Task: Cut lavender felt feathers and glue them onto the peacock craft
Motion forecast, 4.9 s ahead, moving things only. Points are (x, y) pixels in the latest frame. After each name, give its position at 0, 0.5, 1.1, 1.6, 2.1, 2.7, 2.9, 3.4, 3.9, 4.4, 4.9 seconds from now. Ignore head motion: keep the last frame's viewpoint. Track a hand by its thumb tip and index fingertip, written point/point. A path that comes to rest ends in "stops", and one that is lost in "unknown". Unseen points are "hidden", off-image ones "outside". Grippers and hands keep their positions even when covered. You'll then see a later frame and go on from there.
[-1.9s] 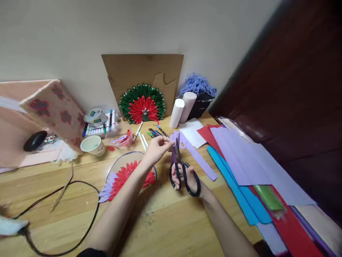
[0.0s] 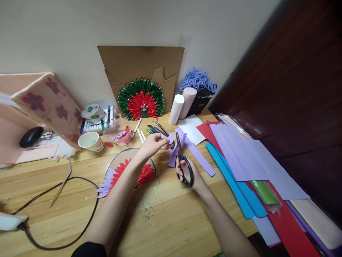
black scissors: (182, 160) (189, 152) (177, 160) stops
small lavender felt feather: (171, 139) (168, 140) (166, 140) (160, 135) (161, 136) (160, 136) (160, 137) (163, 137) (162, 134) (163, 136) (168, 132)
left hand: (170, 141)/(170, 143) (171, 139)/(172, 142) (164, 137)/(166, 138) (160, 135)/(162, 132) (159, 137)/(162, 136) (159, 138)/(158, 134) (159, 138)/(158, 133) (161, 139)/(163, 136) (158, 136)/(163, 135) (160, 139)/(163, 139) (145, 132)/(149, 125)
right hand: (179, 159)/(177, 166) (189, 155)/(193, 155) (171, 140)/(171, 135) (163, 135)/(162, 133) (164, 138)/(162, 138) (161, 139)/(160, 136) (159, 138)/(161, 137) (162, 135)/(164, 137) (164, 137)/(162, 133) (168, 137)/(164, 139) (175, 132)/(172, 135)

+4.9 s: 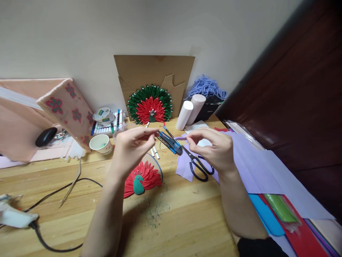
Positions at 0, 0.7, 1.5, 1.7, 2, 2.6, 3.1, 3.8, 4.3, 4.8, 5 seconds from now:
small lavender felt feather: (181, 138) (174, 141) (171, 144) (172, 143) (172, 143) (176, 144) (177, 144) (178, 144) (185, 138) (174, 141) (173, 141)
left hand: (159, 138)/(163, 131) (172, 143)/(173, 145) (176, 146)/(176, 150) (174, 145)/(174, 148) (174, 147)/(175, 149) (174, 147)/(178, 138) (173, 146)/(179, 144) (176, 145)/(177, 147) (163, 141)/(168, 139) (167, 146)/(176, 140) (162, 144)/(172, 135)
right hand: (188, 139)/(186, 142) (184, 142)/(181, 140) (178, 147)/(175, 147) (177, 148)/(173, 148) (177, 145)/(176, 145) (181, 145)/(180, 144) (180, 144)/(180, 142) (184, 144)/(182, 145) (191, 140)/(189, 140) (181, 144)/(179, 144) (183, 143)/(182, 145)

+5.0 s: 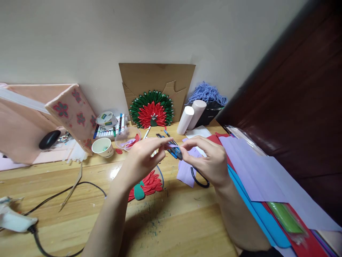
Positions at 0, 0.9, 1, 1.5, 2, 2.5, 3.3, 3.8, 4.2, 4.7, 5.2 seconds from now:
small lavender felt feather: (174, 146) (169, 141) (169, 141) (172, 141) (175, 141) (170, 140) (168, 139) (168, 140) (170, 136) (169, 139) (163, 148)
left hand: (164, 149)/(174, 140) (176, 141)/(171, 143) (176, 142)/(171, 143) (174, 139)/(174, 142) (175, 141)/(173, 147) (168, 135)/(168, 138) (170, 137)/(170, 147) (171, 137)/(170, 148) (176, 140)/(174, 145) (168, 135)/(167, 138) (156, 144)/(158, 153)
right hand: (184, 148)/(183, 150) (179, 150)/(177, 150) (177, 151)/(177, 147) (176, 145)/(176, 145) (180, 140)/(180, 142) (175, 148)/(175, 140) (178, 148)/(174, 146) (179, 150)/(174, 145) (179, 146)/(178, 146) (177, 148)/(174, 147) (174, 157)/(171, 155)

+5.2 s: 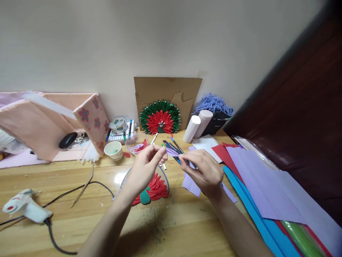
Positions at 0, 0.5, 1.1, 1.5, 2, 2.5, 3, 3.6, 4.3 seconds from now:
small lavender felt feather: (172, 152) (113, 212) (49, 226) outside outside (7, 245) (10, 244) (4, 246) (5, 247)
white hot glue gun: (29, 206) (29, 206) (29, 206) (30, 212) (32, 225) (34, 232) (33, 233) (34, 232) (35, 210)
left hand: (166, 148)/(167, 157) (113, 195)/(112, 222) (43, 226)/(53, 224) outside/(5, 252) outside/(3, 252) outside/(11, 243) outside/(12, 243) outside/(9, 244) outside/(9, 244)
right hand: (182, 161)/(179, 159) (131, 217)/(123, 214) (82, 205)/(76, 202) (31, 225)/(42, 209) (25, 244)/(36, 235) (31, 251)/(39, 245) (31, 251)/(37, 248) (32, 250)/(38, 247) (44, 201)/(52, 195)

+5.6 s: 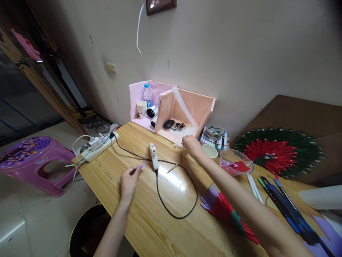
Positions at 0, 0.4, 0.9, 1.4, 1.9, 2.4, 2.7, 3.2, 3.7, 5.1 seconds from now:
small lavender felt feather: (143, 166) (142, 166) (141, 166) (141, 166) (142, 166) (141, 166) (143, 168) (194, 194) (254, 219) (272, 232)
translucent glue stick: (182, 145) (193, 144) (180, 156) (169, 166) (163, 170) stops
left hand: (142, 166)/(142, 166) (141, 166)/(141, 166) (140, 167)/(141, 167) (140, 167)/(140, 167) (140, 166)/(141, 166) (140, 167)/(141, 167) (142, 169)/(143, 169) (192, 193)/(193, 193) (248, 220)/(254, 217) (258, 237)/(283, 241)
right hand: (184, 142)/(183, 143) (209, 144)/(209, 145) (201, 160)/(203, 162) (188, 184)/(180, 179) (171, 187)/(169, 184) (169, 184)/(163, 180) (182, 191)/(178, 175) (216, 198)/(213, 196) (279, 216)/(261, 214) (275, 236)/(269, 237)

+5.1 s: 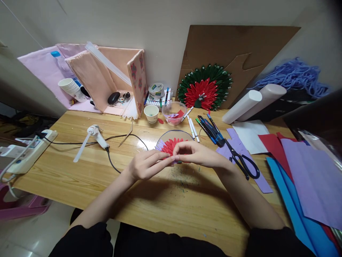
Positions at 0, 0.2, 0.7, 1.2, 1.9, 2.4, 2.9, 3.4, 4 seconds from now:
small lavender felt feather: (174, 156) (171, 152) (170, 147) (167, 147) (168, 149) (169, 154) (171, 157) stops
left hand: (168, 164)/(176, 159) (165, 157)/(164, 142) (169, 147)/(167, 148) (164, 146)/(163, 147) (164, 149)/(163, 149) (162, 159)/(164, 157) (166, 164)/(169, 162) stops
right hand: (173, 158)/(175, 161) (174, 152)/(177, 155) (172, 146)/(173, 148) (177, 139)/(174, 139) (178, 143)/(174, 143) (180, 149)/(175, 151) (180, 153)/(178, 151) (179, 152)/(175, 147) (183, 151)/(179, 151)

